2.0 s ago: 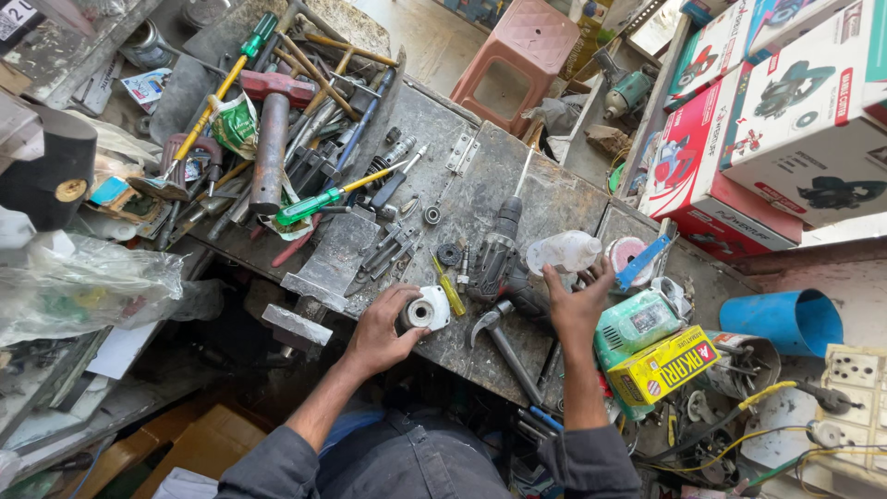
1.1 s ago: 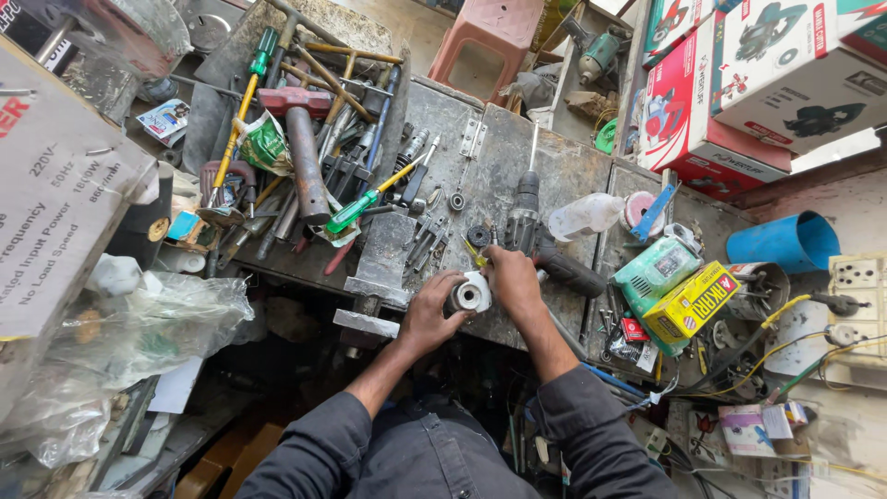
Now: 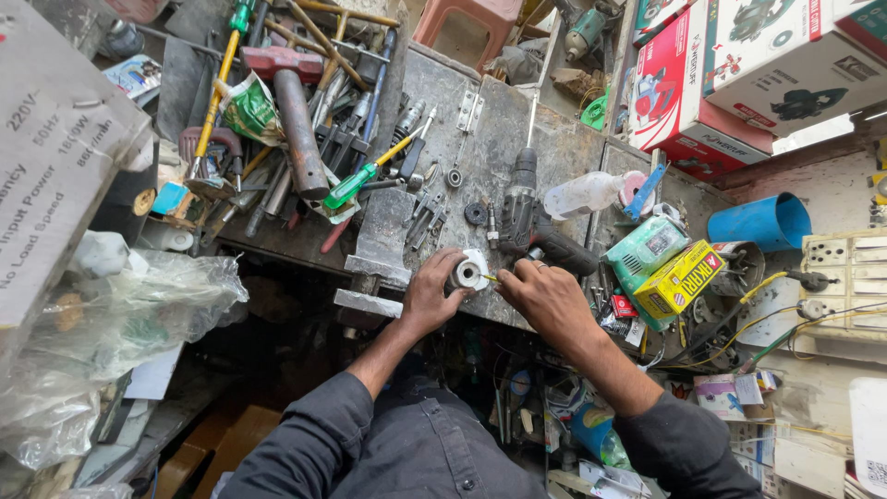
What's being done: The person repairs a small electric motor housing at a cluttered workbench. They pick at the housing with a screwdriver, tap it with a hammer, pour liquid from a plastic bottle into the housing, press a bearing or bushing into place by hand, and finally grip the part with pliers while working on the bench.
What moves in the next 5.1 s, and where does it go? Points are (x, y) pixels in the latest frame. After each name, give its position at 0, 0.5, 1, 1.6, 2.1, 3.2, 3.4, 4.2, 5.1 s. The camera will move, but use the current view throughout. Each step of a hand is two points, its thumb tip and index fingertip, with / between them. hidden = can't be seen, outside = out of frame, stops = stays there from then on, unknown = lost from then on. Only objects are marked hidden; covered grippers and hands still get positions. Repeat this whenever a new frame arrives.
small yellow screwdriver: (496, 280) (497, 283) (489, 290) (475, 297) (478, 287) (483, 278) (489, 280) (491, 282) (497, 281)
right hand: (497, 293)/(507, 280) (505, 286)/(506, 280) (501, 291)/(496, 287) (481, 300)/(477, 301) (485, 295)/(482, 290) (487, 293)/(490, 283) (493, 297)/(496, 286) (493, 301)/(496, 287) (508, 283)/(501, 278)

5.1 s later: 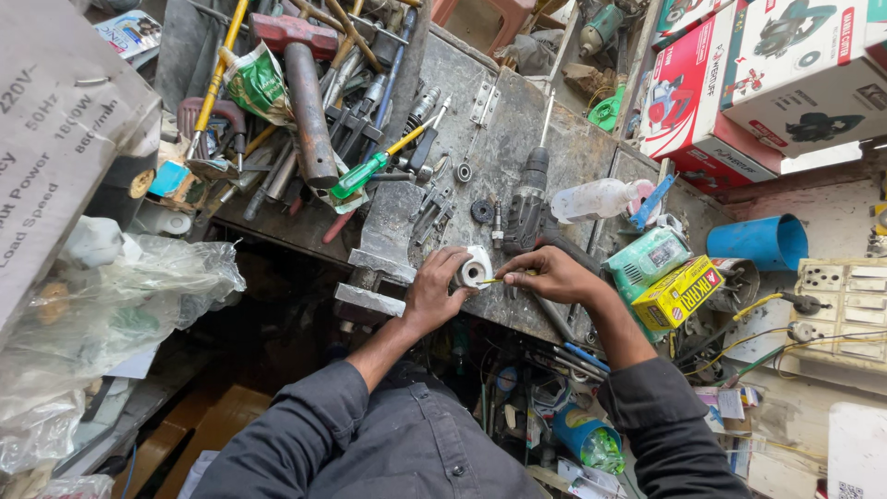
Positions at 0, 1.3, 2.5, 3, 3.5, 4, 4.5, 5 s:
small yellow screwdriver: (493, 280) (473, 295) (506, 284) (488, 283) (481, 276) (488, 280) (495, 279) (502, 277)
right hand: (504, 283)/(497, 277) (468, 296)/(472, 283) (498, 287)/(501, 266) (499, 308)/(490, 283) (494, 302)/(483, 275) (495, 305)/(488, 279) (500, 310)/(494, 290) (519, 284)/(502, 273)

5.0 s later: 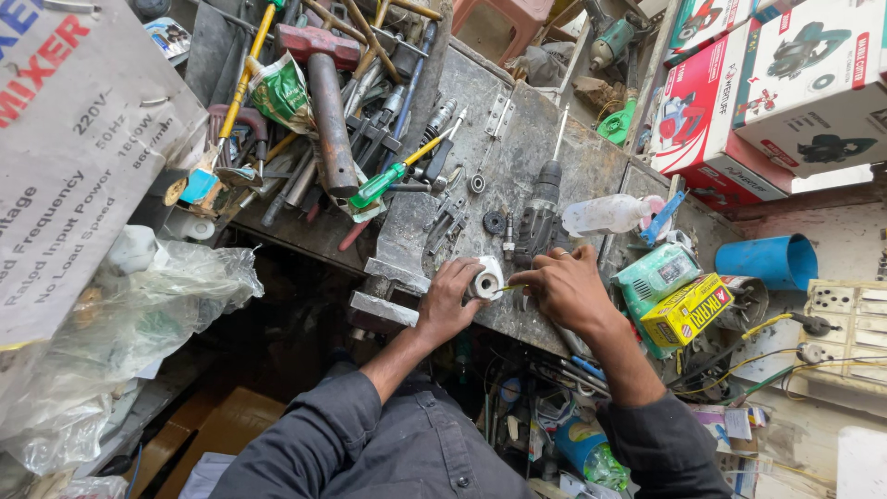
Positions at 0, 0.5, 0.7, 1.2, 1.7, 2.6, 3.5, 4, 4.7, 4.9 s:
small yellow screwdriver: (510, 288) (500, 297) (493, 298) (488, 304) (511, 313) (496, 313) (477, 303) (483, 308) stops
left hand: (485, 302)/(481, 268) (480, 301)/(479, 268) (477, 302)/(477, 268) (472, 303)/(474, 269) (474, 302)/(474, 268) (473, 300)/(474, 269) (465, 301)/(469, 268) stops
right hand: (527, 296)/(510, 284) (507, 311)/(496, 292) (495, 311)/(492, 288) (491, 321)/(486, 295) (499, 307)/(503, 285) (489, 307)/(495, 290) (471, 310)/(479, 291) (478, 310)/(485, 288) (473, 311)/(481, 291) (472, 314)/(479, 293)

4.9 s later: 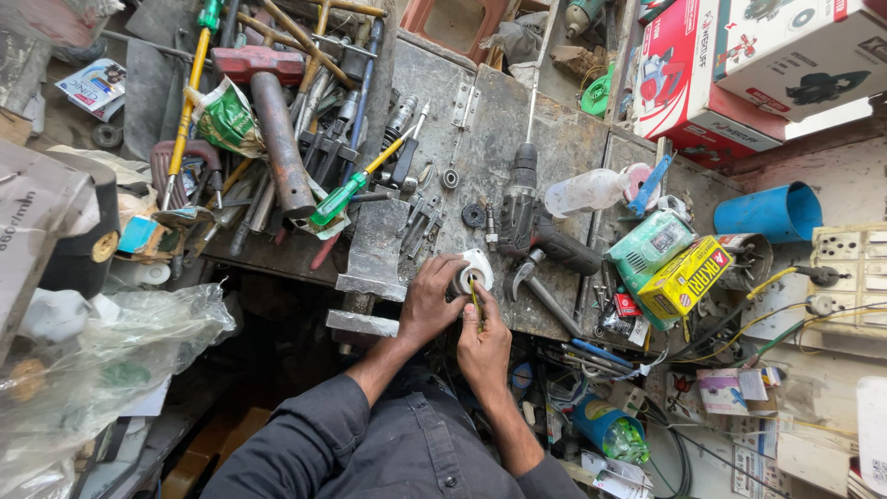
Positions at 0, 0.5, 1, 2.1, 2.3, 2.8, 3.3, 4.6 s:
small yellow screwdriver: (477, 302) (485, 292) (510, 286) (493, 295) (506, 302) (479, 290) (490, 287) (507, 288)
right hand: (470, 307)/(475, 284) (508, 308)/(482, 289) (521, 304)/(494, 272) (504, 309)/(486, 287) (496, 304)/(482, 283) (481, 306)/(475, 279) (519, 299)/(488, 281) (520, 311)/(498, 275)

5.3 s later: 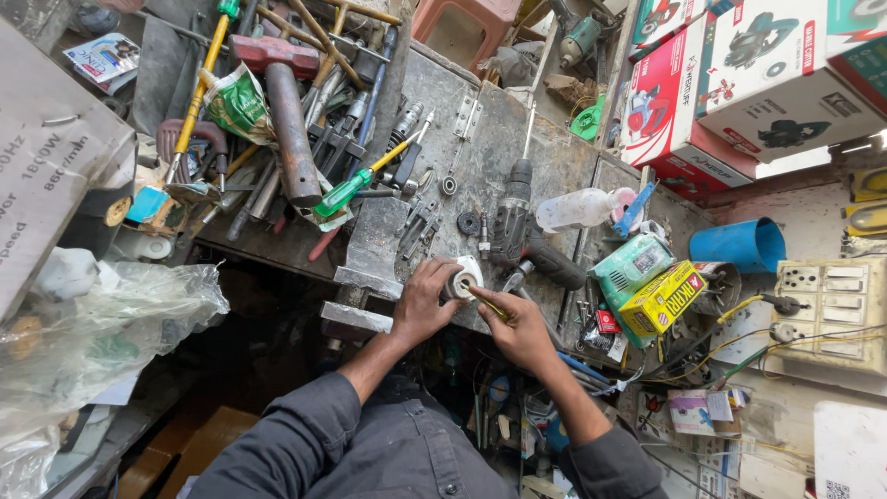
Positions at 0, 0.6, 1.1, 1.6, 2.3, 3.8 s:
small yellow screwdriver: (492, 305) (478, 303) (466, 305) (472, 309) (466, 304) (467, 300)
right hand: (479, 310)/(471, 288) (472, 309)/(474, 289) (461, 312)/(469, 287) stops

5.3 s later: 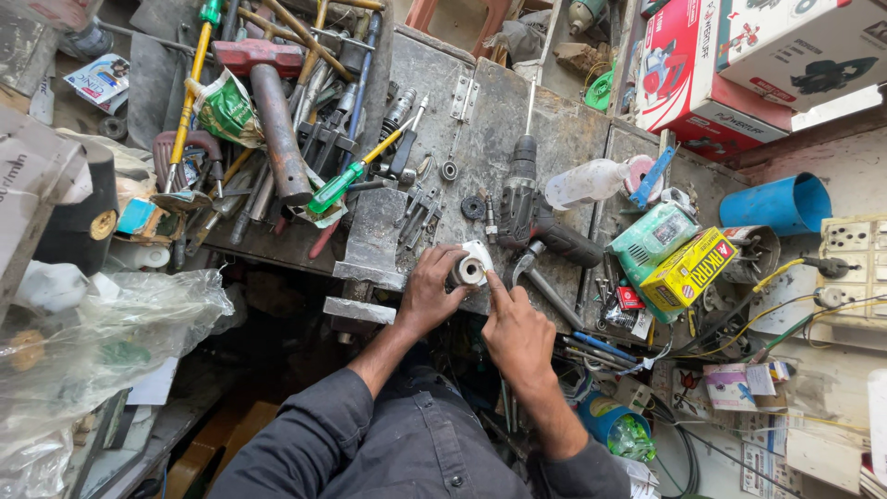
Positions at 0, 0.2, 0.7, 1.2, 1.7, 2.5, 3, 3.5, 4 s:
silver metal motor housing: (471, 265) (473, 265) (477, 264) (473, 265) (467, 269) (455, 269) stops
small yellow screwdriver: (488, 274) (486, 276) (480, 280) (481, 281) hidden hidden hidden (461, 265) (459, 270)
left hand: (471, 288)/(465, 255) (474, 288)/(466, 253) (480, 287)/(471, 254) (473, 286)/(468, 253) (466, 292)/(461, 256) (456, 294)/(448, 246) (455, 288)/(446, 252) stops
right hand: (493, 307)/(489, 276) (509, 305)/(494, 270) (516, 297)/(487, 275) (511, 311)/(484, 278) (496, 303)/(477, 271) (482, 300)/(467, 267) (495, 291)/(476, 268) (487, 283)/(464, 265) (468, 296)/(462, 274)

